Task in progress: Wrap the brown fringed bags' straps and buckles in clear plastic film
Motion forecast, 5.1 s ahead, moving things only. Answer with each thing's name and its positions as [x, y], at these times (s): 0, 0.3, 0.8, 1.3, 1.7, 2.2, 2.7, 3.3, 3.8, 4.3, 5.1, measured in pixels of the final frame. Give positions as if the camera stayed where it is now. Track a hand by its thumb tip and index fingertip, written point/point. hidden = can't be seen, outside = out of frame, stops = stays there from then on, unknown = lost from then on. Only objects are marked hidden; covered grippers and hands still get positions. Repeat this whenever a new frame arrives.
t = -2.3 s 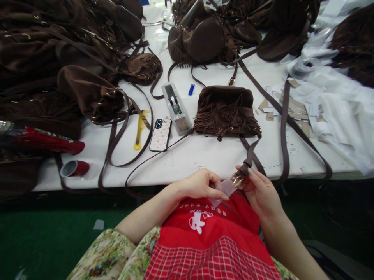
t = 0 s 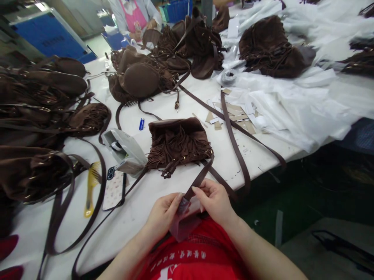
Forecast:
brown fringed bag with strap: [178, 143] [179, 143] [175, 146] [177, 144] [181, 150] [180, 152] [182, 153] [180, 156] [179, 158] [184, 158] [184, 158]
clear plastic film strip: [184, 218] [186, 199] [176, 204] [180, 212] [197, 217] [214, 208] [209, 199] hidden hidden hidden hidden
small blue lighter: [141, 124] [141, 124] [141, 124] [141, 124] [141, 124] [141, 124] [141, 124] [139, 125] [146, 117] [244, 200] [225, 205]
left hand: [185, 195]/[188, 205] [192, 203]/[192, 199] [189, 218]/[186, 211] [192, 193]/[191, 206] [198, 217]/[198, 226] [210, 202]/[213, 222] [209, 200]/[218, 216] unknown
right hand: [194, 187]/[194, 192] [199, 187]/[200, 191] [200, 187]/[201, 190] [193, 190]/[194, 194] [209, 180]/[206, 189] [214, 188]/[212, 198] [215, 194]/[213, 200] [126, 130]/[134, 127] [136, 129]/[141, 130] [231, 200]/[229, 207] [218, 195]/[228, 221]

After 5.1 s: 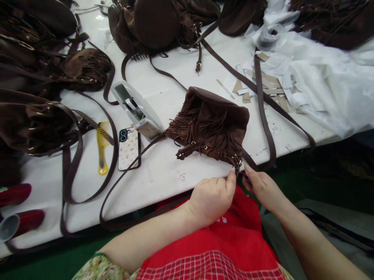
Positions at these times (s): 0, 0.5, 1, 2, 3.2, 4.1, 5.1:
brown fringed bag with strap: [211, 126] [211, 126] [210, 130] [209, 129] [199, 118] [200, 120] [203, 118]
clear plastic film strip: hidden hidden hidden [224, 183] [227, 164] [222, 164] [240, 159]
small blue lighter: [246, 177] [243, 174] [212, 147] [160, 102] stops
left hand: [227, 187]/[232, 173] [226, 187]/[232, 173] [232, 188]/[226, 178] [222, 188]/[220, 204] [227, 142]/[224, 152] [212, 153]/[214, 166] [231, 165]/[238, 163]

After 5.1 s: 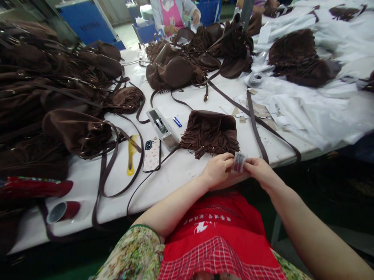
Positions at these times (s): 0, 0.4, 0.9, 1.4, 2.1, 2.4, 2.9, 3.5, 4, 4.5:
clear plastic film strip: [239, 163] [237, 161] [228, 155] [227, 154] [229, 169] [231, 164] [226, 161] [223, 157] [219, 156] [218, 155]
small cardboard strip: hidden hidden hidden hidden hidden hidden hidden hidden [262, 114] [284, 86]
left hand: [232, 167]/[238, 166] [233, 167]/[238, 165] [234, 163]/[230, 164] [231, 158]/[228, 161] [233, 173]/[232, 175] [236, 171]/[230, 163] [231, 168]/[235, 173] [222, 161]/[222, 169] [218, 156]/[217, 166] [217, 155]/[216, 164]
right hand: [239, 164]/[241, 170] [247, 166]/[242, 169] [242, 167]/[236, 165] [239, 159]/[241, 164] [236, 166]/[240, 171] [236, 162]/[241, 170] [230, 160]/[237, 171] [244, 135]/[244, 147] [264, 118]/[262, 116] [277, 90]/[281, 92]

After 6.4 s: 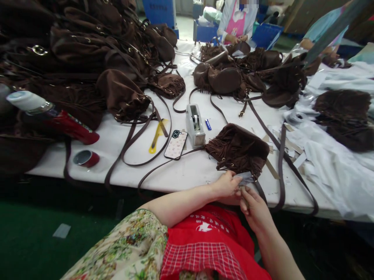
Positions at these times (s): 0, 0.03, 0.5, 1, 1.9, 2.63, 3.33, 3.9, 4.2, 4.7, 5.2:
clear plastic film strip: [245, 179] [245, 179] [247, 181] [246, 180] [242, 184] [243, 187] [248, 182] [248, 183] [248, 184] [248, 184] [248, 187]
small cardboard strip: [240, 189] [241, 190] [241, 179] [238, 181] [238, 184] [239, 187] [239, 183] [239, 183] [238, 184] [238, 184] [239, 188]
piece of clear tape: hidden hidden hidden hidden hidden hidden hidden [194, 130] [198, 136] [236, 161] [240, 189]
left hand: [243, 178]/[243, 179] [243, 178]/[243, 179] [244, 182]/[243, 186] [244, 177]/[240, 185] [244, 190]/[240, 191] [242, 184]/[239, 191] [240, 184]/[238, 190] [236, 189]/[239, 193] unknown
right hand: [241, 188]/[240, 189] [241, 187]/[240, 189] [239, 185]/[240, 193] [239, 195]/[242, 188] [241, 183]/[241, 182] [250, 193]/[240, 183] [245, 182]/[241, 164] [194, 131]/[197, 133] [197, 136]/[201, 140] [235, 158]/[237, 161] [240, 191]/[242, 196]

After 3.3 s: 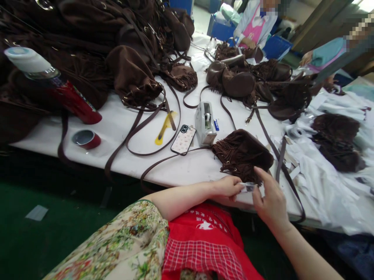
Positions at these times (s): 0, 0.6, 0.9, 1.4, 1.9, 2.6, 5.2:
brown fringed bag with strap: [243, 154] [248, 155] [245, 155] [241, 154] [243, 156] [243, 157] [235, 143]
clear plastic film strip: [248, 187] [248, 187] [248, 188] [248, 189] [248, 191] [248, 190] [251, 171]
piece of clear tape: hidden [207, 129] [211, 136] [248, 166] [245, 193] hidden hidden
right hand: [253, 187]/[252, 170] [208, 130]/[209, 132] [211, 136]/[212, 140] [249, 163]/[248, 166] [246, 194]/[244, 199] [238, 189]/[237, 197] [333, 201]/[340, 203]

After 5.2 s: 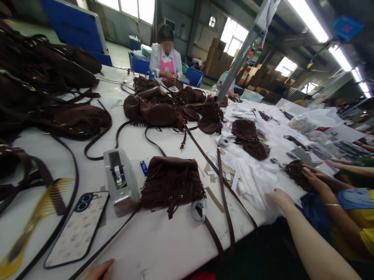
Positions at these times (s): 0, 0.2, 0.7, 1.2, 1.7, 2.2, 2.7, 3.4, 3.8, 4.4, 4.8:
brown fringed bag with strap: [172, 184] [172, 184] [172, 184] [172, 184] [172, 184] [172, 184] [172, 184] [172, 184] [172, 184] [172, 184] [169, 198]
clear plastic film strip: hidden hidden [268, 180] [244, 252] outside hidden hidden hidden hidden hidden hidden
right hand: [268, 193]/[273, 191] [268, 187]/[270, 190] [270, 178]/[269, 180] [238, 247]/[232, 244] outside outside unknown

